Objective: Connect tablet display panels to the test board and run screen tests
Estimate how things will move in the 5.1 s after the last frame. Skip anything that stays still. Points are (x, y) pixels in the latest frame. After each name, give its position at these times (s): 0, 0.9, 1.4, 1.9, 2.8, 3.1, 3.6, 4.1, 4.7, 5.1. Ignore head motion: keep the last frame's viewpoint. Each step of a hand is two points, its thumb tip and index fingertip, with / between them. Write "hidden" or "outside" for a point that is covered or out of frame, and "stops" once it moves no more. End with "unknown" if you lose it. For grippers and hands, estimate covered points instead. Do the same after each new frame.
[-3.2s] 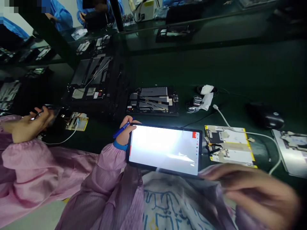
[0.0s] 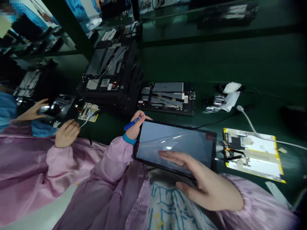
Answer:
tablet display panel with black bezel: (176, 148) (174, 151) (172, 152) (172, 156) (176, 149) (175, 147) (173, 145) (175, 144) stops
blue pen: (132, 123) (132, 126) (133, 127) (131, 126) (132, 122) (132, 122) (131, 121) (131, 121) (137, 118) (139, 117)
white USB cable: (271, 140) (271, 140) (271, 140) (271, 140) (271, 140) (271, 140) (271, 140) (251, 106) outside outside
left hand: (146, 113)/(142, 119) (143, 116)/(143, 122) (143, 119)/(143, 124) (144, 116)/(143, 122) (146, 112)/(142, 118) (146, 112)/(143, 118) (146, 111)/(142, 117) (146, 111)/(141, 115) (153, 114)/(142, 112) (156, 114)/(143, 111)
right hand: (180, 180)/(166, 155) (167, 161)/(164, 150) unknown

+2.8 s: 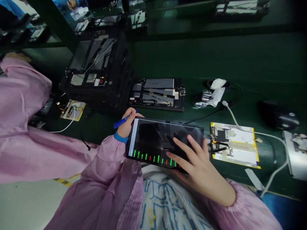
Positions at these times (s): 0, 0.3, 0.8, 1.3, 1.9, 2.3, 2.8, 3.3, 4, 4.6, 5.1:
tablet display panel with black bezel: (166, 145) (165, 144) (163, 142) (166, 141) (165, 139) (166, 139) (167, 141) (169, 144) (169, 148) (169, 146) (166, 144)
blue pen: (122, 121) (122, 121) (121, 120) (122, 119) (127, 117) (129, 115) (128, 117) (125, 119) stops
white USB cable: (264, 134) (264, 134) (264, 134) (227, 102) (281, 145) (283, 146) (278, 148) (267, 149) (262, 145) (267, 145) (266, 141)
left hand: (136, 109)/(133, 116) (136, 110)/(134, 116) (136, 109)/(133, 115) (136, 109)/(132, 113) (144, 111)/(133, 110) (146, 111)/(134, 109) (145, 112)/(132, 111) (141, 113)/(132, 113) (140, 117)/(132, 116) stops
right hand: (176, 166)/(167, 155) (174, 166)/(167, 161) (185, 158)/(179, 146) (229, 106)/(228, 106) (220, 146)/(213, 154) (217, 145)/(209, 153) (212, 146)/(210, 157) (212, 153)/(204, 153) (208, 160)/(205, 156) (212, 158)/(204, 153) (214, 156)/(210, 147)

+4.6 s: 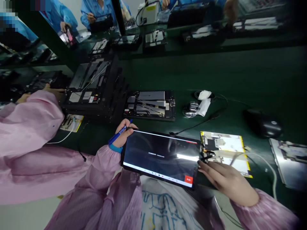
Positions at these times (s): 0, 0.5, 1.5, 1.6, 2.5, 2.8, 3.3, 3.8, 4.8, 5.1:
tablet display panel with black bezel: (161, 157) (158, 155) (158, 153) (158, 152) (160, 150) (160, 150) (160, 151) (159, 153) (157, 157) (158, 156)
white USB cable: (257, 155) (256, 151) (256, 145) stops
black USB adapter cable: (201, 123) (201, 123) (211, 127) (214, 130) (215, 125) (214, 125) (215, 126) (209, 129) (205, 132) (205, 133)
right hand: (203, 169)/(195, 164) (204, 166)/(199, 157) (216, 144)/(214, 144) (219, 155)/(214, 154) (205, 156)/(199, 152) (203, 155)/(198, 153) (202, 156)/(197, 155) (196, 156)/(195, 157) (196, 166)/(194, 163) (197, 165)/(195, 164)

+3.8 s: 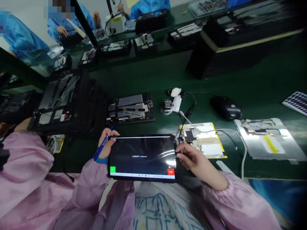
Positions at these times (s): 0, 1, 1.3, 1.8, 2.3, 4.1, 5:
tablet display panel with black bezel: (143, 158) (141, 163) (142, 161) (142, 162) (136, 160) (130, 161) (135, 160)
blue pen: (102, 145) (101, 148) (103, 148) (103, 148) (99, 146) stops
tablet panel with metal back and flex cables: (252, 18) (252, 18) (252, 18) (252, 18) (252, 18) (140, 83) (121, 105)
left hand: (116, 138)/(109, 136) (113, 139)/(110, 139) (116, 139)/(111, 139) (114, 139)/(111, 139) (109, 135)/(109, 138) stops
right hand: (175, 153)/(176, 154) (178, 163)/(177, 160) (178, 162)/(177, 160) (178, 160)/(175, 159) (194, 133)/(193, 132) (167, 80)/(168, 82) (142, 103)/(143, 105)

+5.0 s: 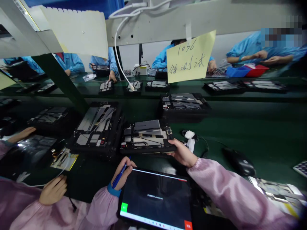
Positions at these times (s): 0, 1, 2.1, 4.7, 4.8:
tablet display panel with black bezel: (156, 199) (162, 206) (162, 204) (160, 211) (161, 212)
black USB adapter cable: (200, 166) (200, 166) (204, 171) (222, 162) (222, 162)
right hand: (166, 140)/(165, 141) outside/(124, 214) (200, 210)/(207, 219) unknown

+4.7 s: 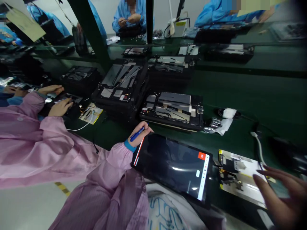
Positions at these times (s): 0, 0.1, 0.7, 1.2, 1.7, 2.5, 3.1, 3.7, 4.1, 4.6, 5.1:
tablet display panel with black bezel: (172, 166) (172, 167) (172, 164) (172, 162) (172, 158) stops
test board with yellow-edged battery: (242, 177) (242, 177) (242, 177) (242, 177) (242, 177) (244, 170) (248, 174) (245, 169) (245, 170) (246, 170) (251, 169)

